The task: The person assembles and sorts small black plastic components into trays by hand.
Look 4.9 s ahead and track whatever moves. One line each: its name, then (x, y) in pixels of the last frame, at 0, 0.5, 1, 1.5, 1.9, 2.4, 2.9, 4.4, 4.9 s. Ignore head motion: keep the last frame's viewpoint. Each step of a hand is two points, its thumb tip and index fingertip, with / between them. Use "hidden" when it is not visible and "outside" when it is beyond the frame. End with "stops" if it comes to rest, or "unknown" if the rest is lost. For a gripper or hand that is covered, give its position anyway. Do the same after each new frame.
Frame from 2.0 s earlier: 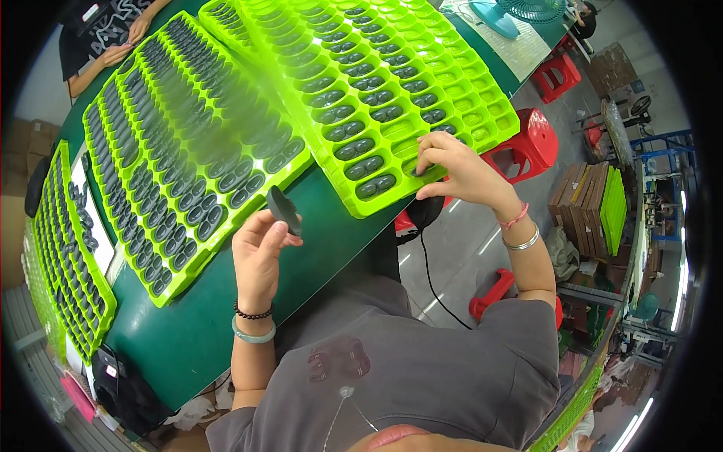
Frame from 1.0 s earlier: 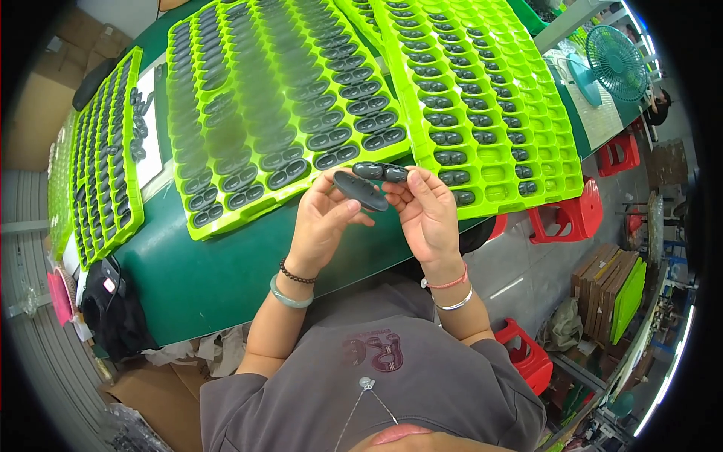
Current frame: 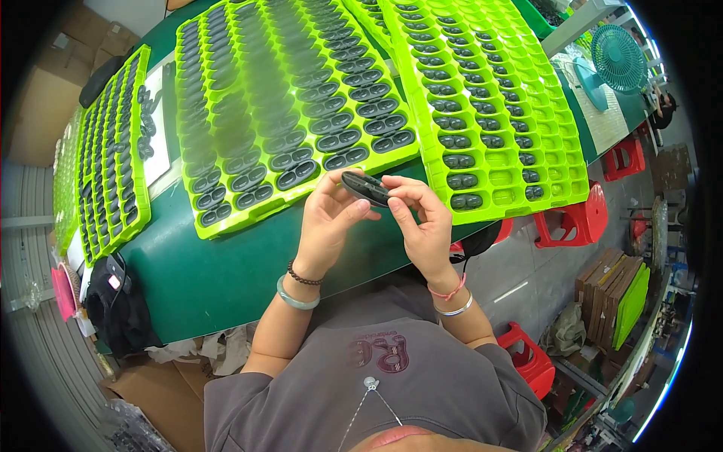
black oval plastic shell: (366, 191) (367, 200) (365, 207) (361, 204) (355, 207) (215, 89) hidden hidden hidden
black two-socket plastic insert: (368, 186) (367, 197) (365, 206) (361, 203) (355, 206) (215, 88) hidden hidden hidden
black oval plastic shell: hidden hidden hidden hidden hidden hidden hidden (353, 200) (361, 177)
black two-socket plastic insert: (528, 159) (528, 159) (528, 159) (528, 159) (528, 159) (528, 159) (528, 159) (534, 165) (373, 180)
left hand: (366, 200)/(359, 175) (359, 195)/(367, 180) (353, 205)/(354, 199) (340, 196)/(350, 202) (342, 204)/(347, 198) (202, 95)/(199, 95) (266, 60)/(262, 57) (349, 197)/(359, 193) (361, 191)/(362, 171)
right hand: (393, 199)/(392, 194) (388, 203)/(389, 192) (382, 202)/(375, 194) (378, 193)/(365, 193) (370, 201)/(362, 190) (381, 224)/(380, 217) (391, 231)/(390, 225) (538, 167)/(539, 162) (388, 182)/(374, 172)

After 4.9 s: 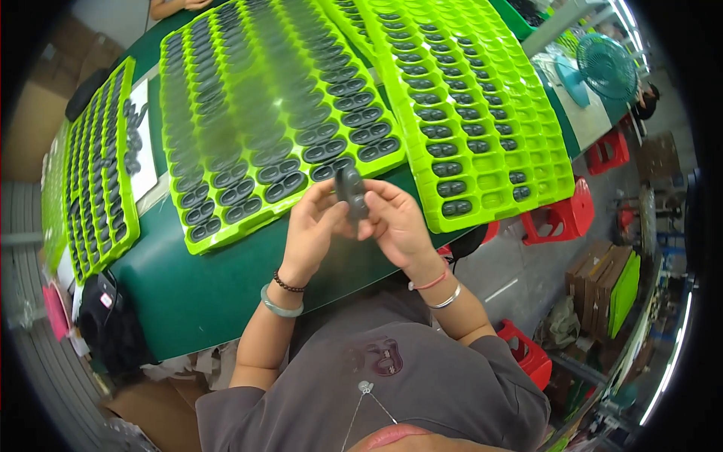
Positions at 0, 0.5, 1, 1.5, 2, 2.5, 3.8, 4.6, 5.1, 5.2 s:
black oval plastic shell: (343, 190) (335, 197) (336, 194) (335, 195) (343, 209) (347, 223) (335, 206) (234, 75) hidden hidden
black two-socket plastic insert: (356, 193) (368, 188) (355, 182) (337, 191) (343, 207) (347, 222) (334, 205) (235, 74) hidden hidden
left hand: (344, 204)/(344, 184) (323, 195)/(334, 181) (328, 198)/(335, 185) (333, 204)/(333, 187) (329, 202)/(341, 192) (337, 223)/(341, 216) (303, 191)/(330, 196) (228, 75)/(220, 77) (279, 58)/(273, 56) (276, 61)/(269, 60)
right hand: (370, 194)/(356, 185) (381, 191)/(364, 184) (369, 202)/(364, 185) (362, 210)/(354, 193) (362, 209)/(360, 196) (356, 221)/(359, 216) (370, 179)/(342, 190) (366, 243)/(365, 235) (372, 252)/(370, 246) (382, 259)/(380, 255)

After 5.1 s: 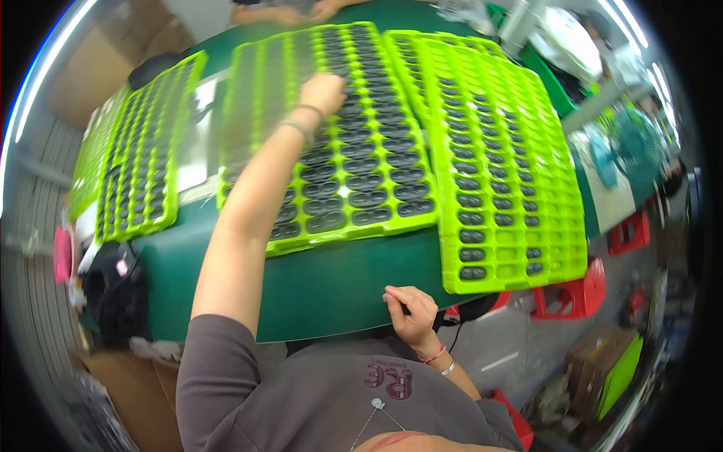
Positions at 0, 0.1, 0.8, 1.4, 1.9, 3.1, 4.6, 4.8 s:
black oval plastic shell: hidden hidden (325, 222) (431, 299) (439, 295) (372, 239) (363, 246) (368, 252)
black two-socket plastic insert: (533, 253) (533, 253) (528, 250) (523, 254) (527, 251) (384, 240) (364, 244) (369, 250)
left hand: (340, 95)/(334, 92) (336, 98)/(330, 94) (325, 218)/(331, 206) (434, 297)/(442, 297) (443, 294)/(450, 293) (376, 247)/(382, 233) (358, 239)/(367, 234) (363, 245)/(372, 239)
right hand: (390, 294)/(390, 289) (398, 302)/(398, 298) (531, 262)/(532, 249) (522, 265)/(523, 256) (528, 260)/(526, 248) (400, 241)/(385, 233) (383, 258)/(383, 252) (387, 254)/(385, 245)

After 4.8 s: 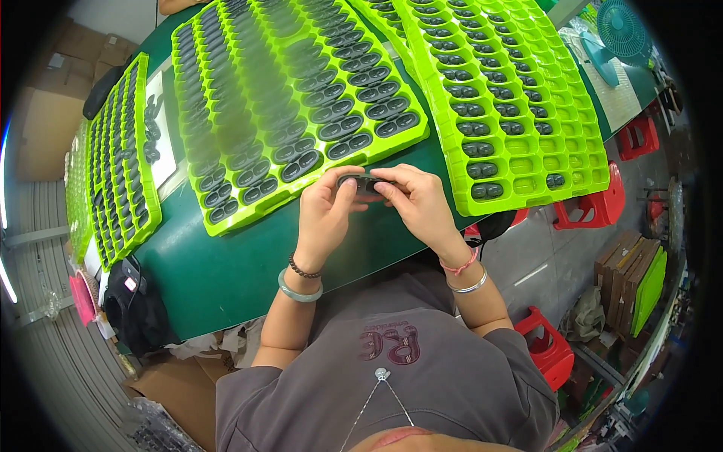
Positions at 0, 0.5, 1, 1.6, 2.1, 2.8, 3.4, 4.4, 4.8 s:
black oval plastic shell: (360, 186) (363, 187) (363, 180) (359, 174) (364, 172) (283, 41) hidden hidden hidden
black two-socket plastic insert: (360, 184) (363, 186) (362, 179) (359, 172) (364, 170) (282, 40) hidden hidden hidden
black two-socket plastic insert: (555, 181) (555, 181) (555, 181) (555, 181) (555, 181) (555, 181) (555, 181) (562, 182) (570, 159)
left hand: (352, 180)/(361, 171) (355, 185)/(357, 181) (351, 182)/(355, 174) (336, 165)/(355, 173) (343, 172)/(348, 167) (269, 43)/(263, 45) (287, 49)/(281, 44) (376, 166)/(392, 162) (369, 169)/(383, 162)
right hand: (382, 185)/(378, 175) (380, 182)/(376, 179) (376, 179)/(369, 175) (374, 169)/(364, 166) (383, 157)/(364, 158) (391, 212)/(389, 204) (430, 242)/(435, 233) (555, 203)/(564, 186) (584, 170)/(580, 168)

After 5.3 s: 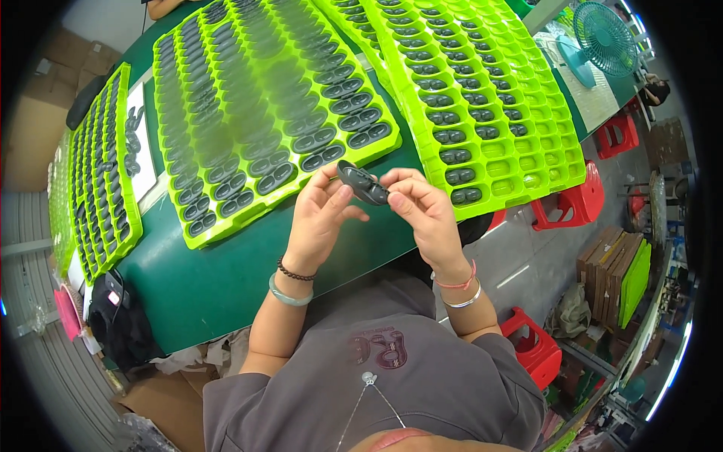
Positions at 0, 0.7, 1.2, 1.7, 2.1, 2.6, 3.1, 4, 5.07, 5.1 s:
black oval plastic shell: (359, 184) (355, 192) (360, 199) (364, 190) (358, 194) (356, 191) (354, 192) hidden hidden hidden
black two-socket plastic insert: (366, 183) (356, 189) (360, 197) (364, 189) (357, 193) (355, 191) (353, 191) hidden hidden hidden
black oval plastic shell: hidden hidden hidden hidden hidden hidden hidden hidden (273, 124) (276, 144)
left hand: (348, 186)/(351, 166) (344, 184)/(348, 169) (351, 194)/(352, 186) (340, 183)/(357, 180) (343, 195)/(349, 185) (334, 184)/(354, 186) (339, 194)/(339, 185) (224, 52)/(224, 49) (254, 120)/(265, 111) (259, 142)/(276, 132)
right hand: (395, 190)/(385, 192) (376, 202)/(376, 194) (377, 195)/(374, 189) (383, 175)/(366, 177) (371, 186)/(363, 175) (376, 174)/(362, 169) (366, 187)/(358, 180) (368, 209)/(366, 202) (492, 147)/(489, 129) (489, 147)/(485, 129)

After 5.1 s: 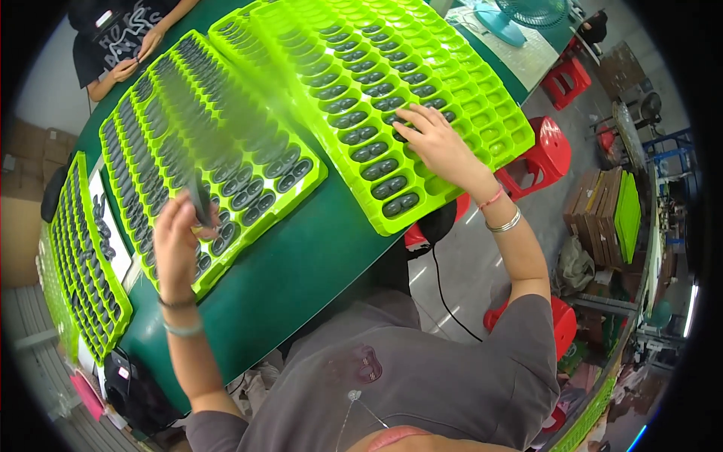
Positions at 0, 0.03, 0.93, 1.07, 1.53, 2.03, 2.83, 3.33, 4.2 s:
black oval plastic shell: (200, 199) (206, 217) (266, 233) (263, 236) (269, 234) (266, 236) (281, 247) (287, 246) (159, 139)
black two-socket plastic insert: (404, 133) (400, 134) (301, 218) (285, 224) (267, 232) (264, 235) (279, 246) (281, 246) (159, 137)
left hand: (181, 202)/(190, 188) (191, 221)/(203, 205) (250, 235)/(264, 225) (249, 239)/(258, 229) (261, 242)/(259, 218) (259, 243)/(255, 221) (271, 244)/(273, 239) (268, 255)/(268, 245) (148, 143)/(144, 147)
right hand: (411, 143)/(402, 126) (409, 144)/(398, 128) (326, 207)/(314, 205) (315, 207)/(301, 212) (292, 229)/(288, 222) (290, 243)/(289, 234) (292, 240)/(288, 239) (297, 242)/(289, 232) (307, 257)/(303, 252)

